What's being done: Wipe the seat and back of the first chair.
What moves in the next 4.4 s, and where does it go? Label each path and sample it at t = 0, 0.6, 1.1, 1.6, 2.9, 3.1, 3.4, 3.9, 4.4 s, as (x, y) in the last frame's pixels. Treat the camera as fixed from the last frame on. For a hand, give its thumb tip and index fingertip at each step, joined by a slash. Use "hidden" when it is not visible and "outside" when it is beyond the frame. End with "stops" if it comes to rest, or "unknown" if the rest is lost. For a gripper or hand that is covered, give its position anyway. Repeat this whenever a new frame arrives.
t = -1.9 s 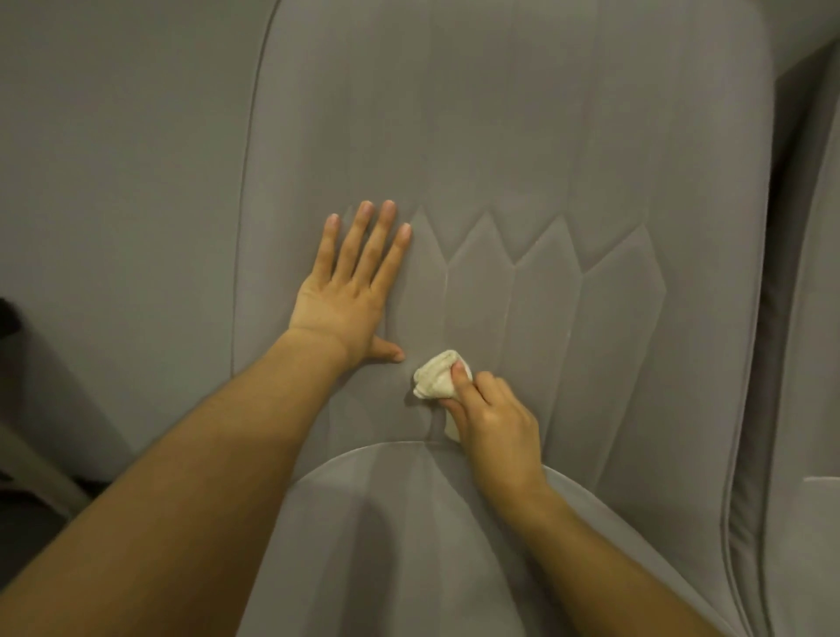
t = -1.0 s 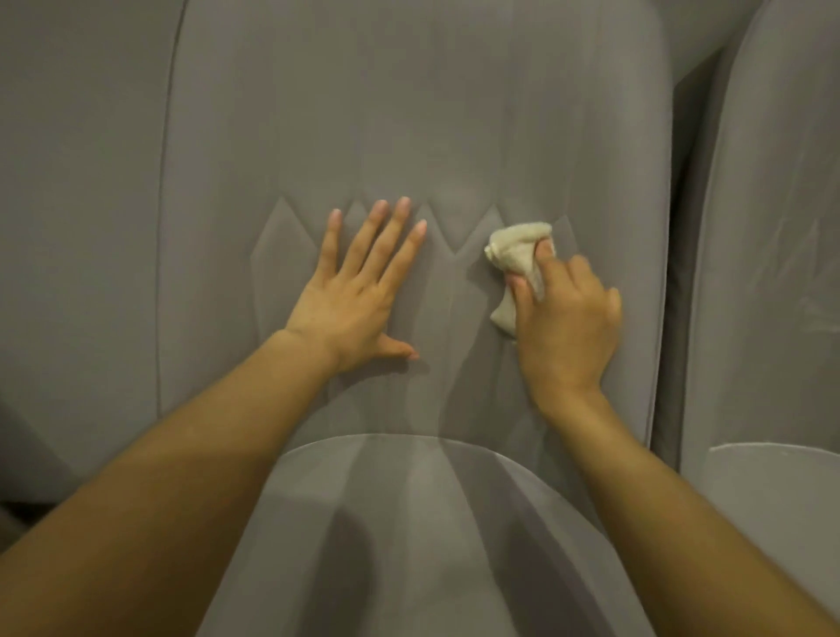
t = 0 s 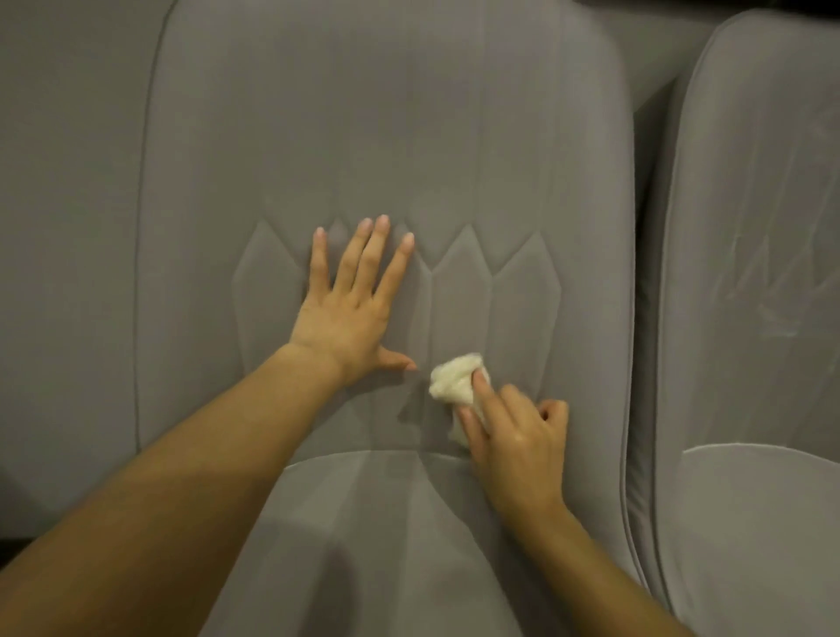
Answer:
small white cleaning cloth: (455, 382) (474, 247) (521, 130) (571, 52) (503, 399) (502, 393) (490, 393) (497, 376) (662, 318)
left hand: (421, 358)/(391, 223) (458, 249)/(421, 74) (485, 231)/(460, 51) (488, 229)/(462, 45) (422, 358)/(401, 204) (424, 356)/(400, 204) (420, 355)/(407, 207) (399, 367)/(382, 242) (512, 301)/(471, 242)
right hand: (464, 395)/(477, 367) (485, 274)/(502, 244) (528, 169)/(548, 137) (581, 47)/(598, 22) (522, 420)/(537, 395) (516, 406)/(535, 382) (515, 421)/(526, 390) (496, 402)/(517, 365) (666, 316)/(685, 287)

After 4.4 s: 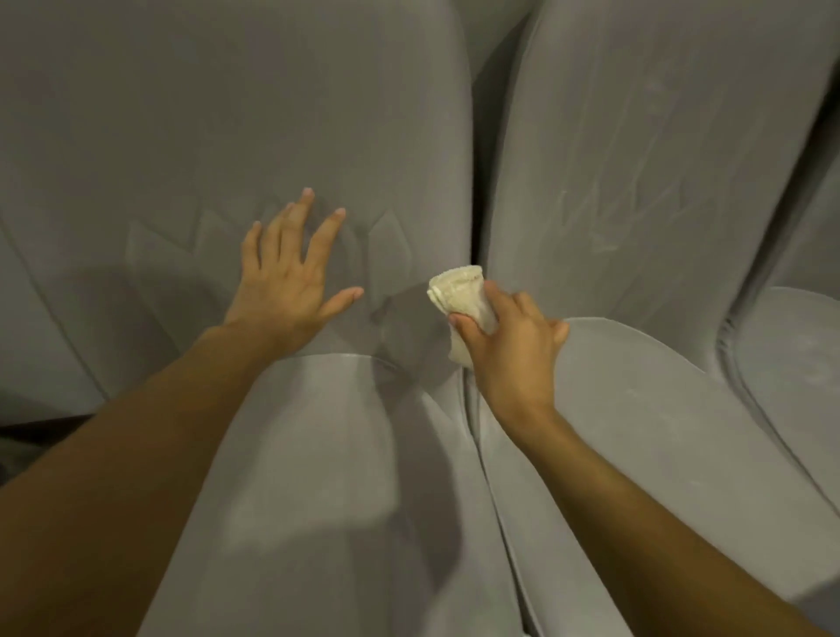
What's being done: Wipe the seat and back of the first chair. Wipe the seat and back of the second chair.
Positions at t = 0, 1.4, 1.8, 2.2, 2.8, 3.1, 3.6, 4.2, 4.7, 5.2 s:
small white cleaning cloth: (461, 298) (741, 440) (645, 423) (669, 368) (669, 358) (600, 373) (580, 321) (557, 333) (507, 352) (548, 465)
left hand: (359, 286)/(331, 220) (635, 501)/(571, 403) (616, 484)/(554, 391) (618, 461)/(548, 376) (621, 445)/(542, 370) (622, 443)/(543, 371) (573, 445)/(500, 400) (554, 441)/(492, 395) (535, 441)/(474, 392) (555, 483)/(479, 412)
right hand: (458, 302)/(485, 268) (753, 438)/(747, 428) (657, 431)/(650, 421) (682, 368)/(679, 362) (679, 363)/(680, 350) (614, 380)/(605, 361) (587, 319)/(587, 318) (569, 337)/(562, 322) (517, 365)/(507, 339) (561, 458)/(526, 443)

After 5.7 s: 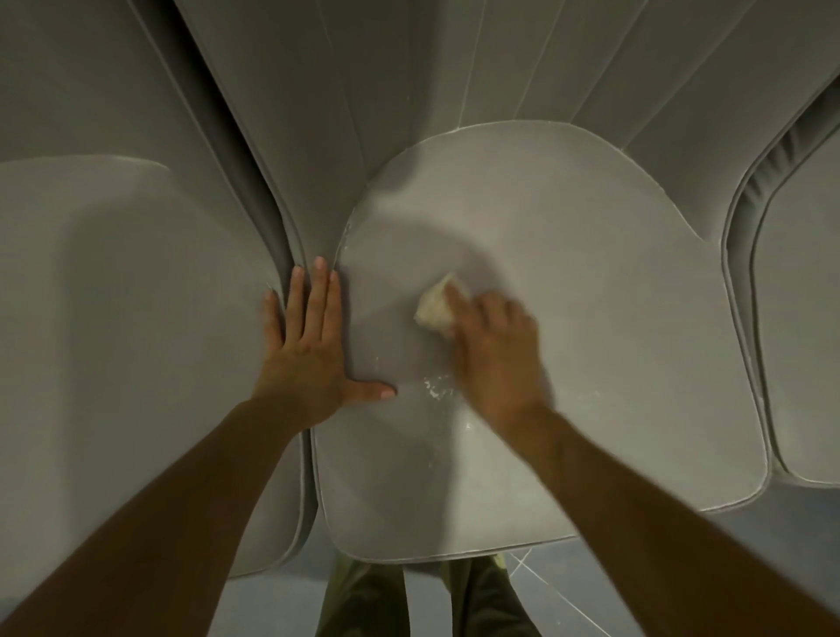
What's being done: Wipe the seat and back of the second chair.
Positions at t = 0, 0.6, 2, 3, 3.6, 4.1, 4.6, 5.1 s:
small white cleaning cloth: (438, 306) (398, 349) (547, 330) (565, 353) (529, 399) (407, 454) (301, 529) (321, 500)
left hand: (407, 391)/(325, 264) (384, 395)/(310, 288) (493, 437)/(446, 293) (504, 471)/(453, 319) (400, 539)/(350, 375) (362, 544)/(309, 415) (317, 573)/(267, 428) (309, 588)/(267, 443)
right hand: (460, 330)/(458, 293) (416, 368)/(412, 339) (563, 361)/(565, 319) (576, 378)/(576, 332) (530, 421)/(550, 381) (413, 480)/(429, 426) (313, 549)/(322, 504) (330, 523)/(337, 474)

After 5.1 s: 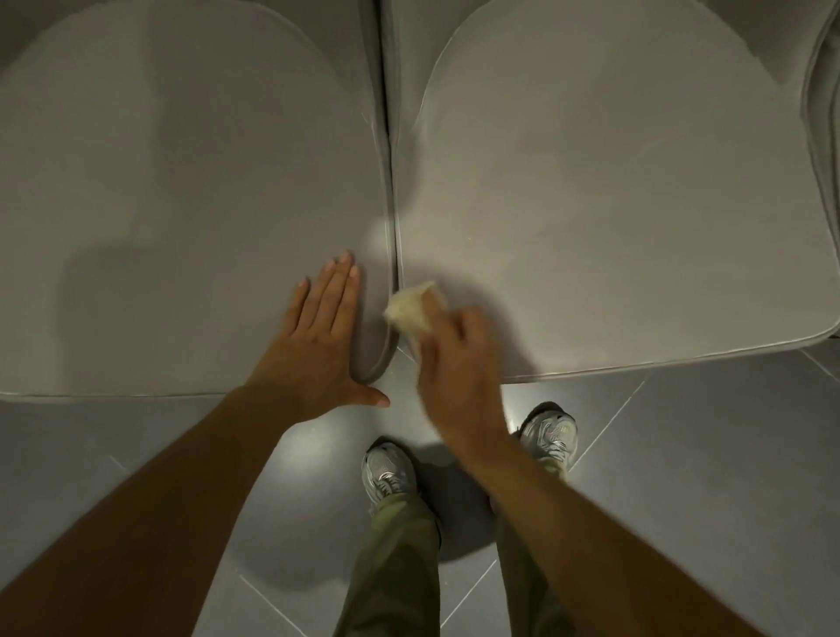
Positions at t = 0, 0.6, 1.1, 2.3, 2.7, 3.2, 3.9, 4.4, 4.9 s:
small white cleaning cloth: (412, 311) (541, 282) (815, 259) (457, 322) (542, 261) (550, 137) outside outside outside
left hand: (398, 396)/(357, 266) (455, 380)/(401, 263) (541, 367)/(496, 246) (444, 383)/(399, 267) (424, 370)/(372, 254) (461, 256)/(386, 155) (446, 21)/outside outside outside
right hand: (422, 329)/(426, 292) (547, 305)/(564, 266) (807, 261)/(820, 266) (468, 353)/(480, 311) (543, 290)/(569, 258) (564, 155)/(570, 115) outside outside outside

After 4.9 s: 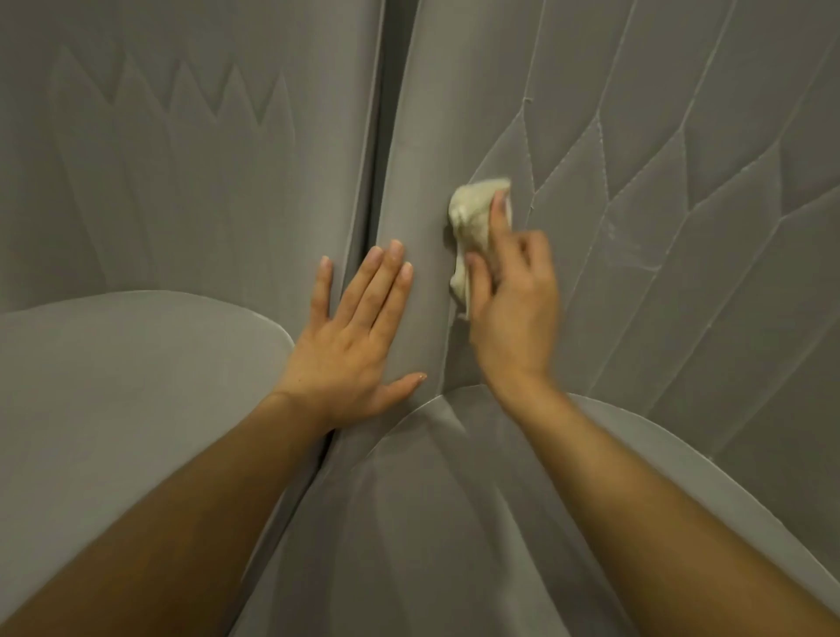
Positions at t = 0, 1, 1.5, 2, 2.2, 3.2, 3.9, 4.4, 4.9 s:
small white cleaning cloth: (476, 223) (526, 77) (519, 48) outside outside outside outside (590, 4) outside
left hand: (424, 362)/(404, 255) (488, 230)/(431, 53) (517, 168)/outside (539, 127)/outside (532, 132)/outside (552, 143)/outside (575, 123)/outside (580, 121)/outside (572, 130)/outside
right hand: (474, 250)/(505, 190) (526, 106)/(560, 34) (525, 70)/(546, 5) outside outside outside outside (592, 41)/(613, 5) outside

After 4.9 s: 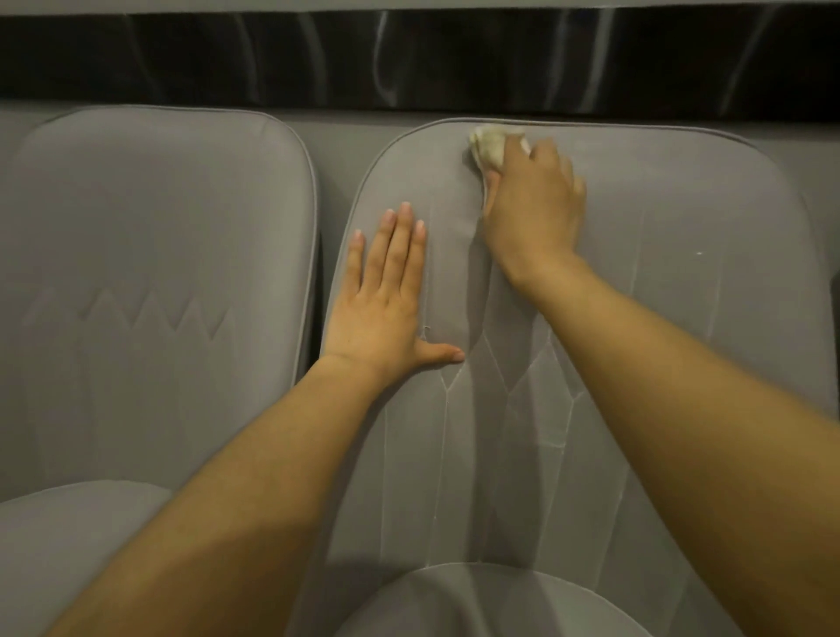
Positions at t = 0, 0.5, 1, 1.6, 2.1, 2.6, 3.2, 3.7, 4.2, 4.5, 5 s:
small white cleaning cloth: (493, 147) (504, 181) (486, 299) (483, 286) (481, 325) (462, 383) (469, 382) (454, 435) (443, 477) (453, 408) (450, 443)
left hand: (467, 342)/(406, 213) (456, 385)/(397, 258) (456, 387)/(400, 261) (445, 394)/(399, 275) (445, 396)/(400, 277) (435, 415)/(398, 293) (433, 427)/(394, 302) (418, 451)/(393, 338) (419, 448)/(392, 339) (415, 444)/(392, 340) (405, 458)/(390, 366)
right hand: (499, 161)/(514, 131) (504, 192)/(525, 145) (475, 315)/(518, 262) (465, 302)/(502, 258) (472, 340)/(496, 313) (465, 395)/(478, 361) (467, 394)/(497, 358) (449, 441)/(473, 399) (439, 485)/(456, 444) (446, 423)/(471, 385) (445, 463)/(468, 421)

